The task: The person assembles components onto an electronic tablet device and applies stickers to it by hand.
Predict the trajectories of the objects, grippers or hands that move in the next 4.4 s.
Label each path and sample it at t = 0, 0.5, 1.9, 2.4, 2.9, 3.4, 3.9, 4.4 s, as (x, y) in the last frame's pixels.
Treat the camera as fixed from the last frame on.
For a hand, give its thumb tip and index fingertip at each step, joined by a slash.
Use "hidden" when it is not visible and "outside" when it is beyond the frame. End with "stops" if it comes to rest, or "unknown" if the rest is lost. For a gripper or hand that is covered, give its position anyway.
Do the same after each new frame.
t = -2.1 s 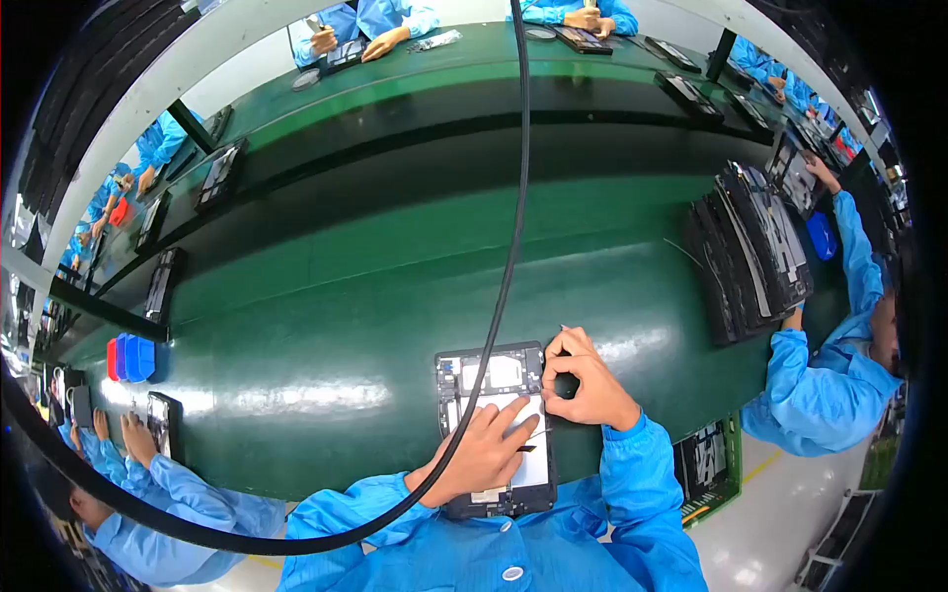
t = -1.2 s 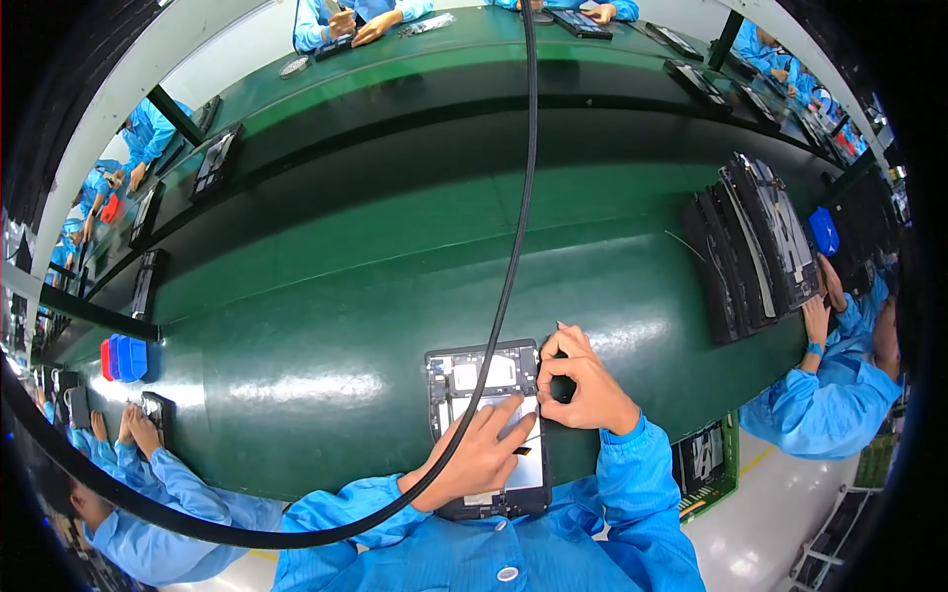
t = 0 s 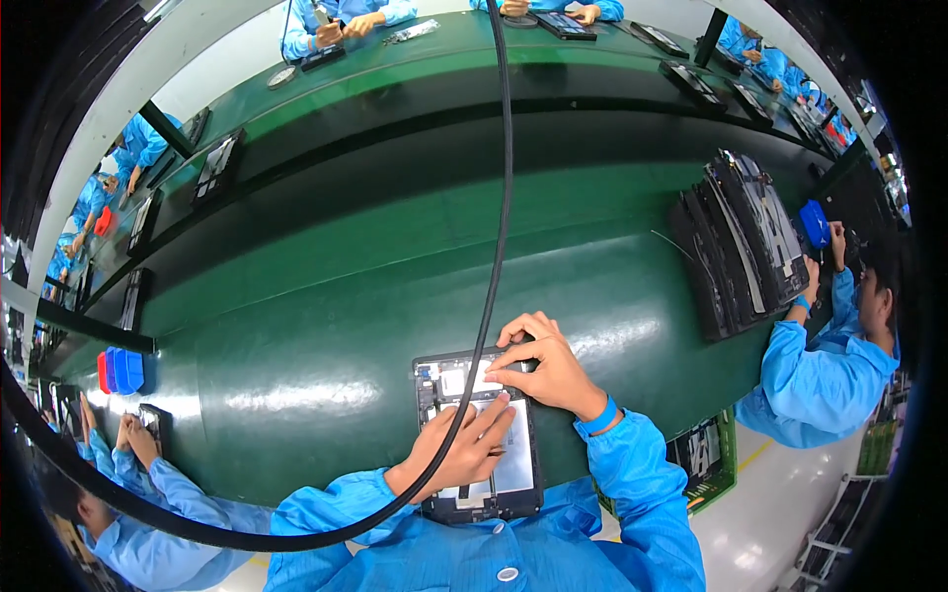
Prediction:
left hand: (491, 448)/(509, 410) (491, 442)/(505, 411) (433, 435)/(423, 421) (435, 440)/(431, 441) (426, 443)/(426, 443) (425, 394)/(423, 394) (428, 396)/(426, 394) (431, 391)/(431, 392)
right hand: (491, 382)/(489, 370) (518, 393)/(488, 337) (475, 400)/(442, 394) (459, 386)/(427, 376) stops

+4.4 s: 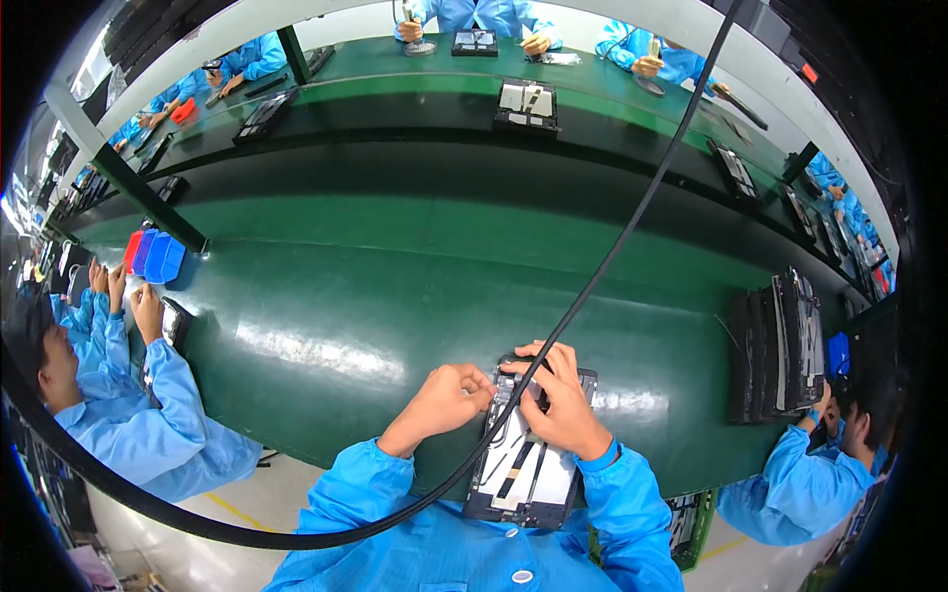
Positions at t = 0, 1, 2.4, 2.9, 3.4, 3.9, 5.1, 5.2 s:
left hand: (491, 391)/(486, 392) (489, 419)/(484, 418) (457, 467)/(473, 453) (461, 456)/(478, 442) (464, 450)/(477, 439) (457, 440)/(468, 437) (474, 407)/(487, 401) (475, 406)/(488, 401)
right hand: (526, 393)/(507, 368) (487, 448)/(482, 433) (495, 428)/(501, 423) (495, 423)/(501, 418) (493, 423)/(495, 415) (497, 410)/(499, 400) (502, 396)/(498, 386) (504, 392)/(502, 381)

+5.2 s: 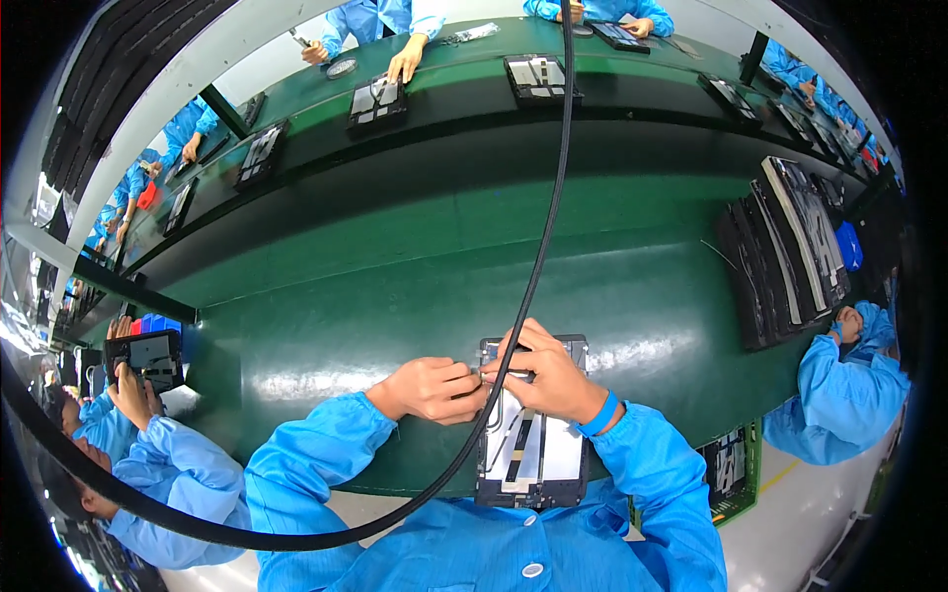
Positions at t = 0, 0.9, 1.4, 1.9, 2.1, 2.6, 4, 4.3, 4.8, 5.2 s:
left hand: (472, 399)/(482, 391) (465, 425)/(482, 411) (468, 435)/(475, 418) (471, 411)/(482, 397) (470, 412)/(485, 392) (472, 407)/(492, 391) (476, 403)/(490, 389) (478, 396)/(491, 387) (483, 400)/(489, 390) (473, 392)/(483, 388)
right hand: (492, 379)/(487, 369) (499, 370)/(490, 363) (501, 370)/(490, 363) (494, 376)/(488, 361) (501, 374)/(490, 350) (507, 375)/(493, 334) (508, 371)/(504, 345) (508, 368)/(501, 342) (505, 370)/(498, 342) (507, 366)/(507, 328)

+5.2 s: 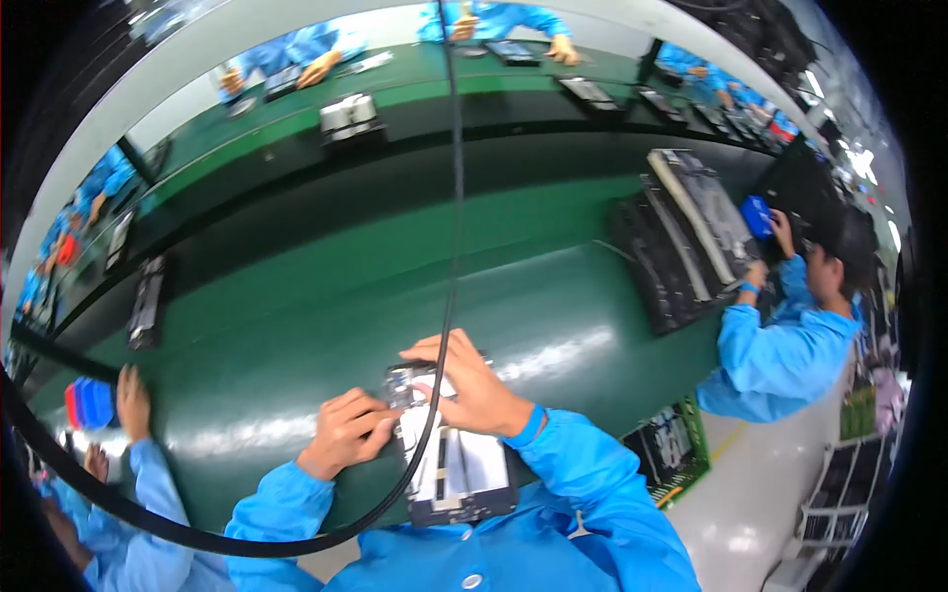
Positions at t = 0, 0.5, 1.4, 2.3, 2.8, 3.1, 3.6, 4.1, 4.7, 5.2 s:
open tablet with exposed circuit board: (452, 437) (449, 439) (298, 242) (251, 255) stops
open tablet with exposed circuit board: (707, 212) (707, 208) (536, 325) (437, 439) stops
left hand: (390, 420)/(399, 415) (464, 533)/(488, 496) (352, 298)/(345, 272) (383, 407)/(390, 358) (390, 428)/(399, 367) (389, 426)/(401, 361) (390, 427)/(401, 356) (390, 428)/(402, 356) (387, 426)/(400, 356) (388, 426)/(409, 365)
right hand: (416, 390)/(408, 355) (710, 255)/(738, 217) (555, 414)/(602, 337) (431, 403)/(417, 376) (417, 395)/(419, 384) (418, 393)/(421, 382) (424, 404)/(427, 393) stops

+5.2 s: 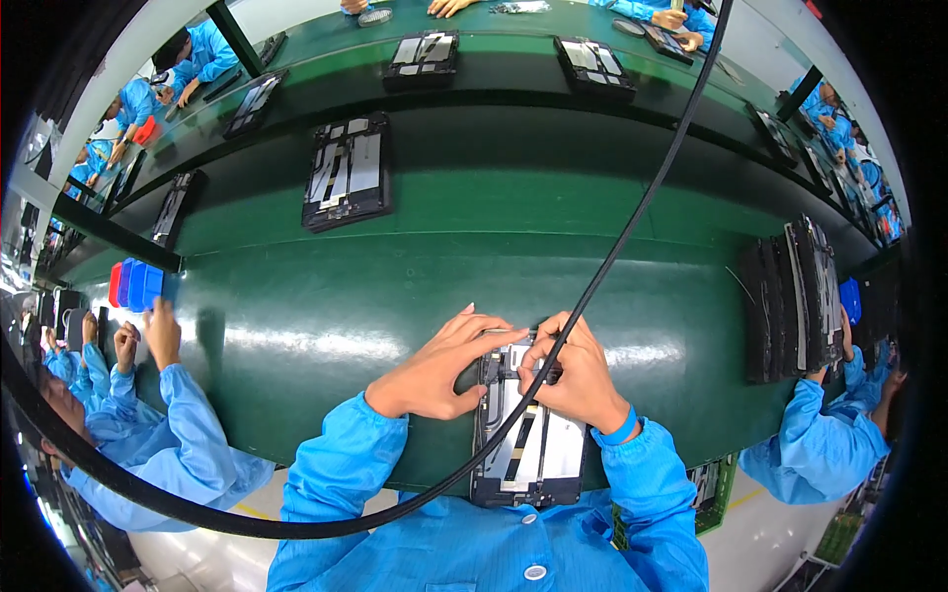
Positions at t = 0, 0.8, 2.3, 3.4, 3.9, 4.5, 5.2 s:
left hand: (477, 389)/(526, 333) (474, 389)/(492, 366) (533, 445)/(564, 414) (554, 431)/(568, 397) (556, 422)/(569, 390) (553, 421)/(565, 394) (552, 412)/(560, 394)
right hand: (524, 377)/(532, 365) (532, 397)/(537, 389) (579, 383)/(589, 378) (574, 369)/(582, 364) (565, 355)/(567, 350) (549, 359)/(551, 350) (573, 379)/(553, 314)

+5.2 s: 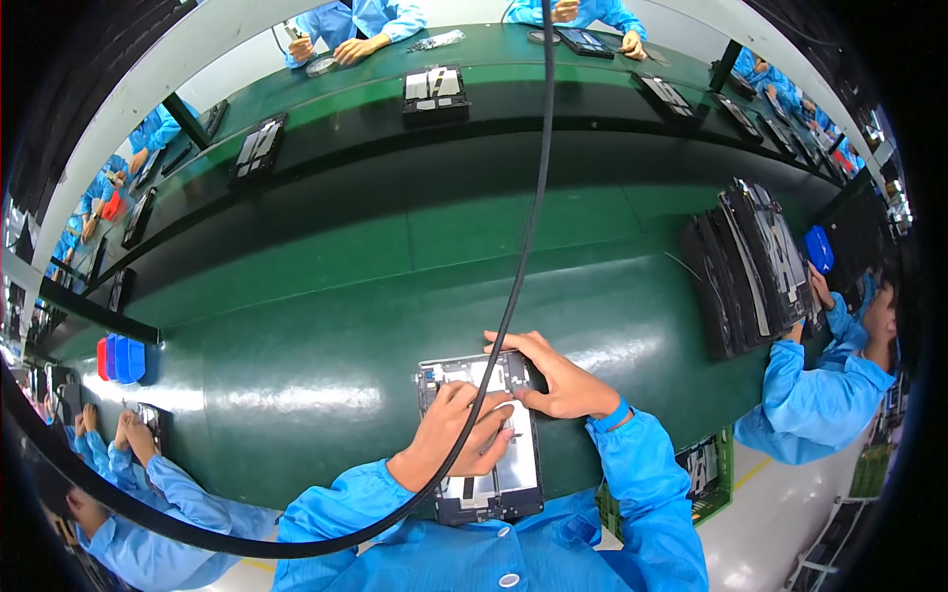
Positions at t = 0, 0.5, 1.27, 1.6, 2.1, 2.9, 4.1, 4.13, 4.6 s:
left hand: (504, 431)/(508, 413) (457, 411)/(465, 390) (408, 438)/(416, 436) (407, 440)/(416, 436) (434, 498)/(445, 481) (435, 482)/(437, 465) (426, 465)/(434, 449) (426, 465)/(434, 450) (424, 456)/(433, 441)
right hand: (521, 397)/(487, 339) (524, 394)/(499, 335) (458, 452)/(447, 450) (456, 453)/(444, 451) (467, 444)/(457, 443) (459, 429)/(444, 428) (461, 426)/(442, 424) (459, 425)/(441, 423) (460, 415)/(441, 415)

